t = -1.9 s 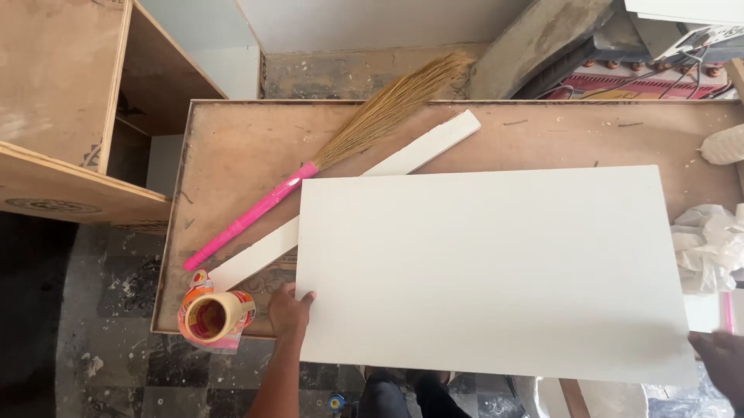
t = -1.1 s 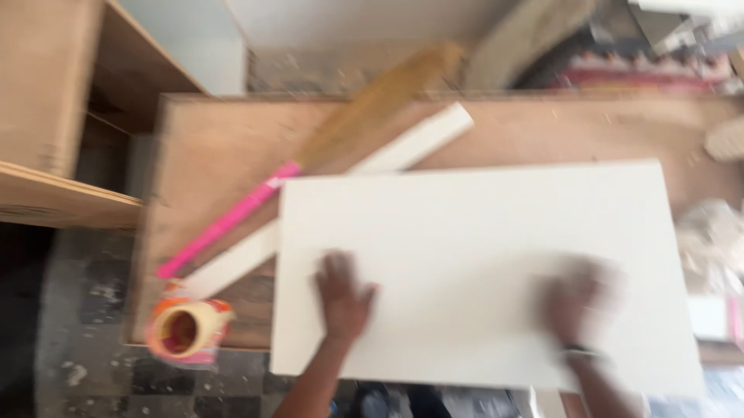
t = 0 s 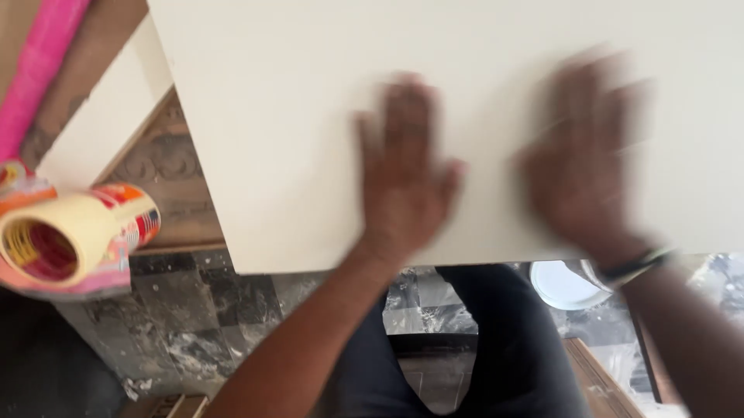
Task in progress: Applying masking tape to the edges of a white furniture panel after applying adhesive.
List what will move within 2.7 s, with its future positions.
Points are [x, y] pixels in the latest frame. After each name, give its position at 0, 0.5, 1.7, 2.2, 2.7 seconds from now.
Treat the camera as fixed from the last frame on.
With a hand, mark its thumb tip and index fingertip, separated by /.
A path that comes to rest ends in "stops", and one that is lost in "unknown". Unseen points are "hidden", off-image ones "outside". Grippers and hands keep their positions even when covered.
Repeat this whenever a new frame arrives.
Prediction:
large white laminated panel: [500, 81] [500, 81] [386, 73] [396, 43] [406, 87]
left hand: [452, 158]/[411, 91] [382, 185]/[330, 131] outside outside outside
right hand: [529, 148]/[547, 96] [464, 158]/[457, 122] [460, 170]/[467, 137] [448, 174]/[458, 148] [454, 195]/[471, 152]

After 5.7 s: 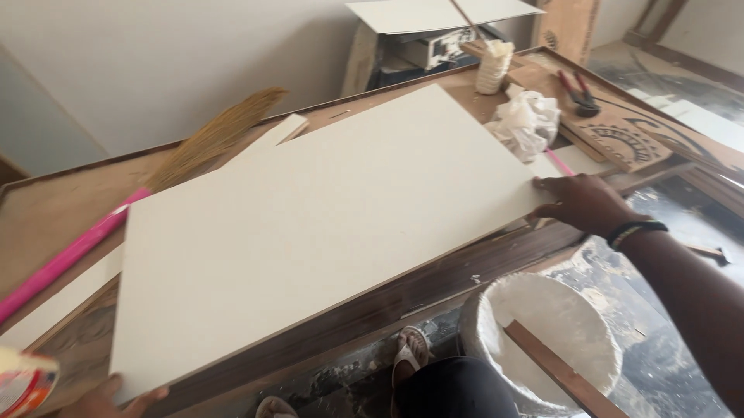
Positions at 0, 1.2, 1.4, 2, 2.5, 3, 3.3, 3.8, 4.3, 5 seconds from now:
left hand: [150, 392]/[109, 382] [282, 281]/[216, 260] [286, 276]/[221, 253] [270, 286]/[219, 266] [221, 323]/[199, 303] [180, 320]/[120, 312] [278, 251]/[248, 222] [291, 179]/[273, 162] [172, 237]/[134, 226] [258, 296]/[257, 253]
right hand: [528, 217]/[534, 184] [306, 149]/[327, 124] [170, 217]/[182, 184] [411, 201]/[403, 175] [451, 190]/[473, 160] [439, 179]/[467, 148] [359, 207]/[369, 170] [343, 161]/[348, 138] [402, 155]/[416, 127] [429, 269]/[431, 258]

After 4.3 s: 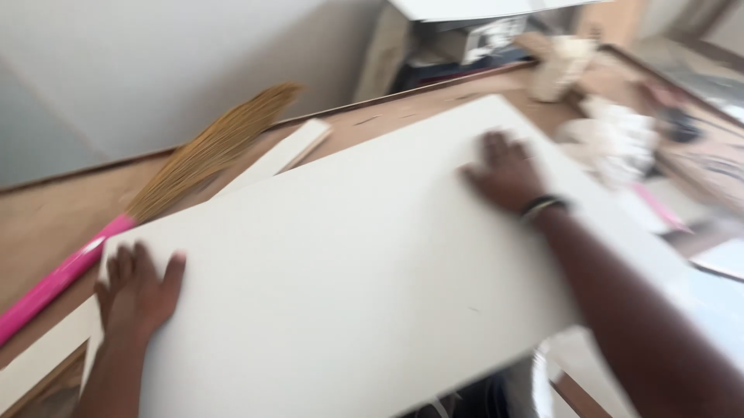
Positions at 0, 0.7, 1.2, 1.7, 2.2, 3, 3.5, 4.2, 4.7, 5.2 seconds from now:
large white laminated panel: [360, 273] [375, 255] [380, 204] [377, 197] [351, 213] [394, 301] [401, 238] [379, 277] stops
short wide white plank: [645, 211] [645, 211] [539, 219] [593, 235] [593, 217] [664, 226] stops
left hand: [184, 257]/[137, 240] [294, 356]/[295, 304] [256, 308]/[266, 256] [218, 306]/[237, 241] [198, 344]/[212, 272] [277, 411]/[290, 350] outside/[228, 405] outside [226, 414]/[179, 375] [274, 366]/[215, 327]
right hand: [468, 172]/[486, 136] [518, 344]/[512, 320] [442, 306]/[438, 230] [431, 297]/[422, 254] [462, 276]/[474, 247] [539, 312]/[510, 310] [545, 293]/[530, 305] [643, 244]/[647, 241] [536, 252]/[558, 208] [227, 228]/[229, 190]

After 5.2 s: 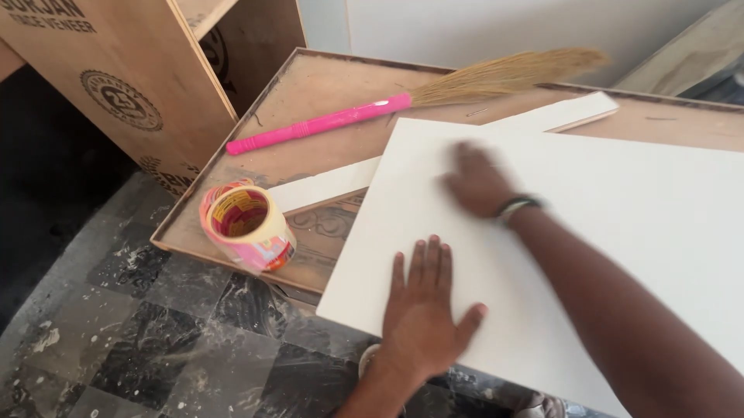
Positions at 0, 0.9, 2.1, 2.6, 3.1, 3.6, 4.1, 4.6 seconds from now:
large white laminated panel: [593, 261] [593, 261] [593, 261] [593, 261] [593, 261] [593, 261] [593, 261] [625, 282]
left hand: [480, 305]/[441, 246] [573, 303]/[563, 255] [486, 230]/[485, 196] [446, 255]/[421, 213] [548, 356]/[525, 321] [482, 207]/[443, 165] [430, 307]/[386, 258] [360, 318]/[339, 269]
right hand: [452, 176]/[466, 146] [638, 307]/[642, 268] [540, 266]/[551, 227] [548, 352]/[574, 305] outside [738, 322]/outside [525, 342]/[526, 300] outside

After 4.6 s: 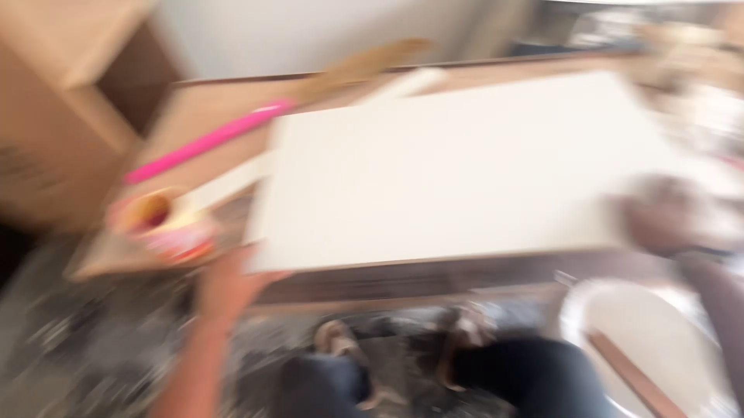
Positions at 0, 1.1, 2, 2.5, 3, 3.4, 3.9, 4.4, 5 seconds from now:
large white laminated panel: [465, 174] [436, 198] [477, 238] [472, 214] [459, 173] stops
stack of masking tape in orange wrapper: [166, 225] [166, 225] [166, 225] [166, 225] [166, 225] [208, 275] [411, 390] [325, 403] [190, 228]
left hand: [287, 276]/[259, 246] [399, 270]/[384, 224] [425, 117]/[400, 107] [312, 166]/[261, 173] [319, 251]/[280, 230] [205, 278]/[198, 291] outside/[380, 411] [292, 410]/[319, 393] outside
right hand: [595, 213]/[605, 195] [589, 243]/[604, 201] [580, 94]/[594, 85] unknown

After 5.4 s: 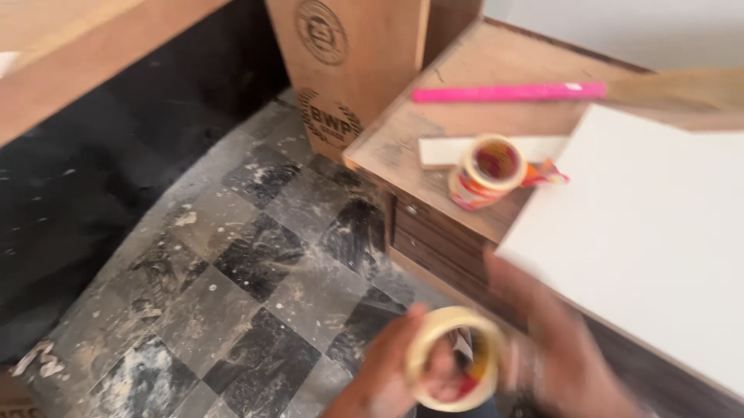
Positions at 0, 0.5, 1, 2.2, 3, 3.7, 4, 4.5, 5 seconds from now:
single masking tape roll: [453, 358] outside outside outside outside outside outside outside outside
left hand: [407, 305]/[434, 363] outside outside outside/[653, 409] outside outside/[694, 409] outside outside/[685, 390] outside
right hand: [497, 322]/[505, 274] outside outside outside outside outside outside outside outside

